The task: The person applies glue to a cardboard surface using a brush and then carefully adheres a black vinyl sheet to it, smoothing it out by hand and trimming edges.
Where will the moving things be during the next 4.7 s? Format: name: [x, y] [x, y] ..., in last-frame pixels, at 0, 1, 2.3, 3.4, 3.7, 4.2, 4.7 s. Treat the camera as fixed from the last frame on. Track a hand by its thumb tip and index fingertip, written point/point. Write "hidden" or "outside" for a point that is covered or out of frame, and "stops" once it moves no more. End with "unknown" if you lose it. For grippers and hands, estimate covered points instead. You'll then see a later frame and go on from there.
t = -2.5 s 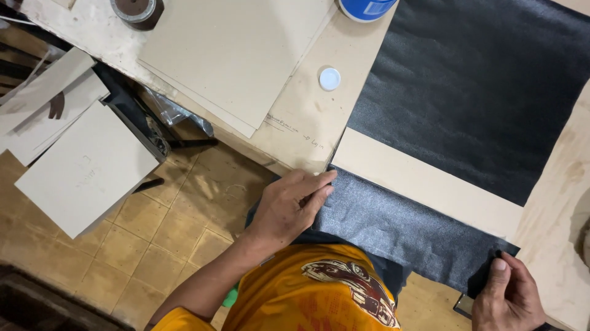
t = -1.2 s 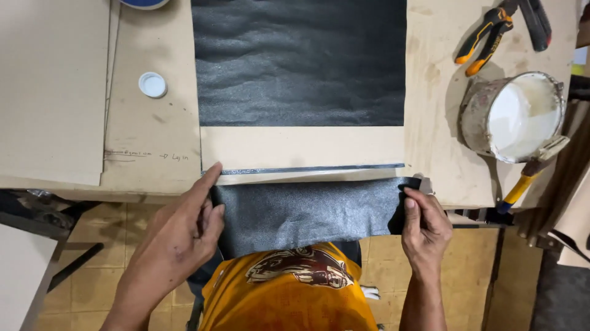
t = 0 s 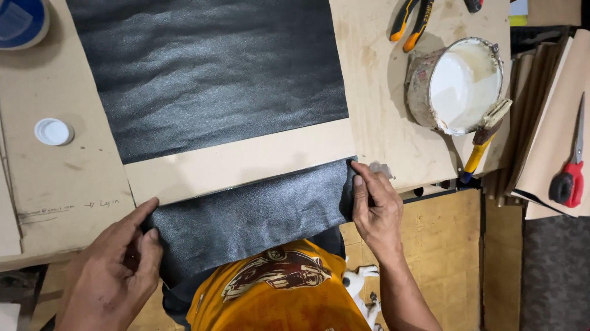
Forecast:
left hand: [153, 240]/[154, 199] [154, 242]/[152, 201] [159, 239]/[155, 200] [157, 240]/[154, 201] [158, 250]/[136, 209] [151, 249]/[156, 239] [152, 244]/[157, 249]
right hand: [358, 181]/[355, 164] [355, 180]/[353, 164] [319, 213]/[329, 170] [320, 237]/[328, 186] [328, 230]/[336, 186] [325, 216]/[341, 185] [327, 215]/[346, 183]

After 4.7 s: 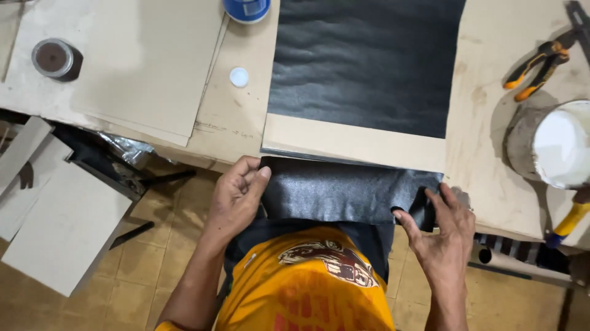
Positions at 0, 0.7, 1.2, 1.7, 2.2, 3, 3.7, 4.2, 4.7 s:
narrow black vinyl strip: [346, 191] [349, 199] [364, 215] [352, 213] [369, 180] [374, 124] [470, 60] [443, 48] [349, 153]
left hand: [265, 170]/[264, 177] [268, 183]/[271, 182] [274, 230]/[296, 230] [272, 211]/[285, 207] [268, 148]/[255, 142] [225, 83]/[221, 63] [214, 38]/outside [208, 31]/outside [266, 65]/[279, 27]
right hand: [397, 214]/[426, 190] [418, 207]/[467, 173] [418, 206]/[462, 174] [426, 208]/[441, 194] [473, 187]/[478, 198] [536, 127]/[528, 137] outside outside [434, 220]/[436, 215]

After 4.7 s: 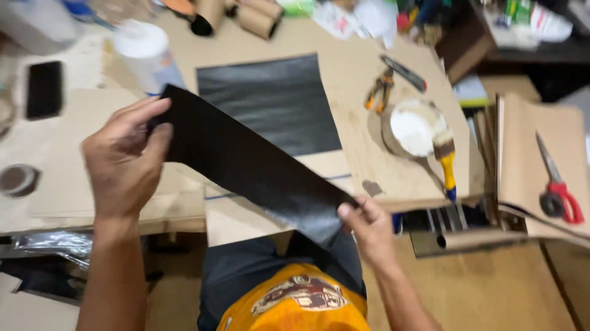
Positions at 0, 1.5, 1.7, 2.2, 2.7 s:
narrow black vinyl strip: [254, 167] [301, 91] [294, 92] [325, 96] [372, 114]
metal pot of white glue: [415, 128] [466, 110] [459, 112] stops
yellow-handled paintbrush: [446, 164] [484, 136] [480, 144] stops
orange and black pliers: [381, 90] [381, 90] [381, 90] [410, 73] [415, 70]
black and red utility knife: [404, 73] [404, 73] [404, 73] [419, 58] [424, 52]
left hand: [171, 121]/[171, 99] [280, 43]/[300, 44] [276, 46]/[297, 46] [319, 65]/[337, 58] [367, 81]/[380, 76]
right hand: [345, 204]/[347, 201] [405, 139]/[407, 102] [385, 109]/[392, 88] [389, 94]/[384, 79] [399, 130]/[395, 109]

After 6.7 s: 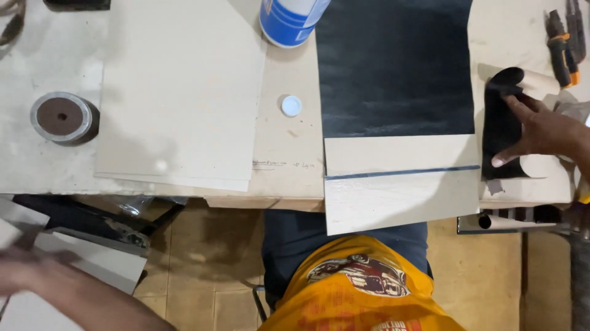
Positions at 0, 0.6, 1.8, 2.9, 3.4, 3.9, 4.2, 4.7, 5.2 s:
narrow black vinyl strip: [505, 124] [501, 115] [540, 117] [524, 128] [530, 113] [542, 100] [547, 100] stops
long cardboard strip: hidden outside [558, 174] outside [495, 180] [501, 119] [507, 101] [525, 104] [549, 106]
left hand: outside [90, 318]/outside [545, 118]/[569, 111] [545, 104]/[543, 108] [476, 178]/[467, 182] [487, 144]/[472, 132] [494, 127]/[471, 105] [519, 127]/[485, 111] [541, 135]/[509, 125]
right hand: [493, 166]/[511, 95] [491, 148]/[502, 80] [510, 157]/[524, 98] [506, 153]/[522, 100] [503, 157]/[521, 100] [513, 153]/[527, 109] [556, 152]/[552, 126] [523, 189]/[524, 184] [511, 177]/[543, 170]

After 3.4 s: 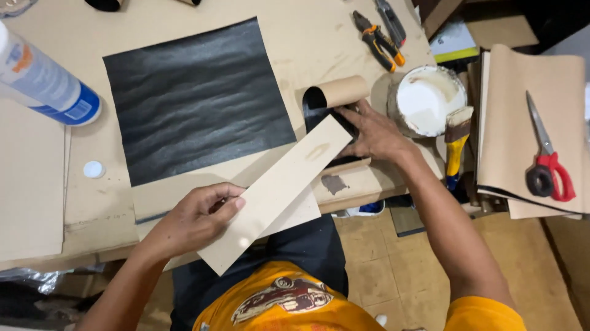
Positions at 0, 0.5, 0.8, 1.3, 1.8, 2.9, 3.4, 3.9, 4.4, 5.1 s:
narrow black vinyl strip: [332, 118] [331, 104] stops
long cardboard strip: [275, 193] [305, 131] [326, 109] [333, 109] stops
left hand: [238, 198]/[251, 202] [293, 158]/[295, 148] [319, 136]/[306, 121] [329, 133]/[312, 124] [335, 136]/[323, 133] [330, 159]/[326, 109] [326, 133]/[323, 76] [324, 133]/[320, 75] [324, 132]/[324, 74] [328, 100]/[315, 60]
right hand: [337, 161]/[338, 105] [342, 156]/[343, 112] [365, 146]/[357, 123] [362, 187]/[361, 183] [339, 180]/[363, 166] stops

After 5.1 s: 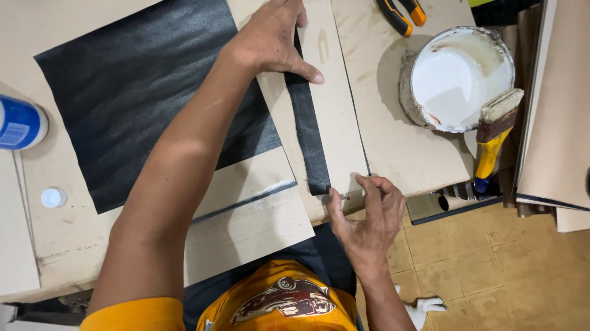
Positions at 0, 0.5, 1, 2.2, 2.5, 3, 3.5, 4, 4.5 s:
left hand: [318, 84]/[299, 28] [316, 84]/[301, 28] [316, 82]/[301, 29] [315, 83]/[300, 28] [314, 83]/[300, 27] [314, 83]/[302, 27] [321, 111]/[318, 54] [314, 141]/[321, 50] [317, 144]/[322, 50]
right hand: [336, 191]/[359, 176] [334, 193]/[359, 182] [341, 197]/[362, 192] [349, 193]/[358, 190] [349, 193]/[357, 190] [349, 193]/[357, 190] [352, 196]/[362, 195] [342, 193]/[358, 186] [343, 192]/[359, 186]

